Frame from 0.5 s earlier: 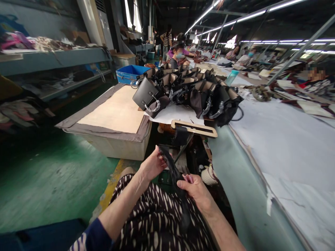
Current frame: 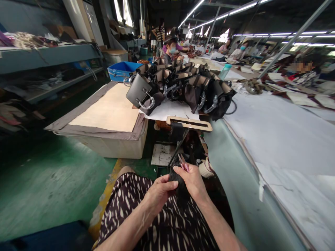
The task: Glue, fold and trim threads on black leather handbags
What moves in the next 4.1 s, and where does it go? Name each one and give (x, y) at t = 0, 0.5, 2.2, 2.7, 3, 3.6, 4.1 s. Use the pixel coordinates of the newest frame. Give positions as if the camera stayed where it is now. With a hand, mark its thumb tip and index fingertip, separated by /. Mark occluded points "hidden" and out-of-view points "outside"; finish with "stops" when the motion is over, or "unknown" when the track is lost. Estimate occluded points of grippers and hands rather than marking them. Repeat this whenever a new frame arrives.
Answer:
pink-handled thread snips: (183, 162) (188, 165) (184, 170) (188, 170) (190, 170) (185, 199) (185, 205)
black fabric piece: (178, 181) (178, 183) (177, 180) (178, 186) (175, 179) (169, 171) (169, 169)
left hand: (178, 183)/(178, 180) (175, 177)/(173, 176) (177, 181)/(178, 176) (176, 184)/(177, 173) (171, 180)/(170, 167) (166, 178)/(162, 160) (166, 177)/(160, 158)

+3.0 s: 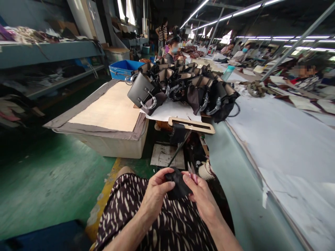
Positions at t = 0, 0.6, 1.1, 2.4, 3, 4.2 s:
pink-handled thread snips: (193, 174) (188, 206) (189, 212) (186, 201) (186, 197) (186, 196)
black fabric piece: (178, 183) (172, 175) (171, 173) (176, 177) (177, 179) (177, 180)
left hand: (174, 185)/(172, 171) (169, 183)/(164, 162) (169, 181)/(163, 161) (173, 186)/(169, 164) (175, 189)/(170, 165) (179, 192)/(173, 166)
right hand: (184, 174)/(181, 174) (190, 202)/(183, 212) (187, 198)/(181, 208) (186, 193)/(179, 200) (185, 192)/(184, 205) (186, 192)/(186, 205)

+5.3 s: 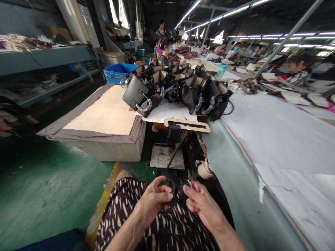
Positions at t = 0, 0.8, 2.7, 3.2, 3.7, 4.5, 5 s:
pink-handled thread snips: (193, 183) (194, 178) outside outside (194, 172) (181, 188) (178, 186)
black fabric piece: (177, 188) (176, 186) hidden hidden (181, 183) (167, 185) (163, 190)
left hand: (173, 197)/(169, 180) (163, 178)/(154, 192) unknown
right hand: (185, 186)/(194, 194) (187, 183)/(191, 193) outside outside/(330, 200) (187, 174)/(187, 182) (170, 192)/(168, 182) (169, 196)/(173, 193)

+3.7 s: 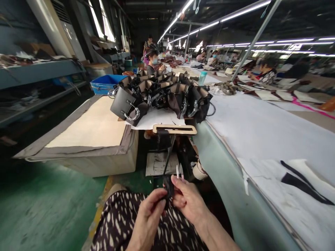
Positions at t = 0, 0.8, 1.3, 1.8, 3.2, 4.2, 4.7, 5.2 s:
pink-handled thread snips: (180, 174) (169, 191) (167, 190) hidden (168, 191) (171, 188) (173, 210) (164, 215)
black fabric piece: (169, 187) (155, 191) (152, 197) (157, 201) (156, 194) (158, 195) (151, 186) (150, 187)
left hand: (166, 202)/(167, 194) (156, 193)/(159, 192) (147, 186)/(146, 191) (160, 202)/(160, 203) (156, 194)/(156, 196) (158, 201)/(159, 197) (149, 192)/(148, 177) (149, 193)/(147, 178)
right hand: (173, 177)/(175, 184) (158, 198)/(157, 188) (158, 202)/(163, 198) unknown

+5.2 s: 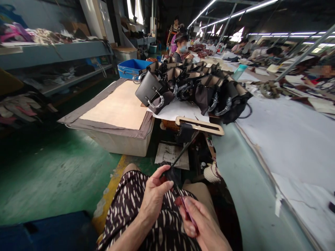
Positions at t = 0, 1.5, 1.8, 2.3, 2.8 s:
pink-handled thread snips: (187, 208) (190, 208) (189, 208) (187, 195) (188, 194)
left hand: (172, 183)/(169, 167) (174, 184)/(170, 167) (175, 185)/(172, 169) (180, 190)/(172, 169) (181, 189)/(173, 169)
right hand: (187, 197)/(179, 206) (190, 197)/(181, 205) (190, 198)/(183, 207) (188, 192)/(185, 209) (187, 192)/(185, 203)

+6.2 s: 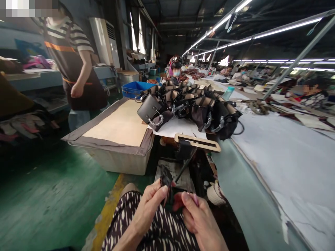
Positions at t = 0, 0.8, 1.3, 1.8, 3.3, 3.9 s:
pink-handled thread snips: (194, 199) (184, 197) (221, 190) (228, 180) outside (220, 161)
black fabric piece: (168, 186) (174, 192) (158, 177) (166, 173) (74, 174) (191, 170)
left hand: (167, 188)/(168, 201) (168, 187)/(164, 209) (102, 175)/(90, 186) (104, 170)/(92, 176) (76, 161)/(71, 169) (194, 156)/(193, 161)
right hand: (183, 192)/(177, 202) (186, 194)/(186, 206) (227, 190)/(227, 197) (234, 185)/(240, 192) (291, 154)/(311, 172) (212, 163)/(212, 170)

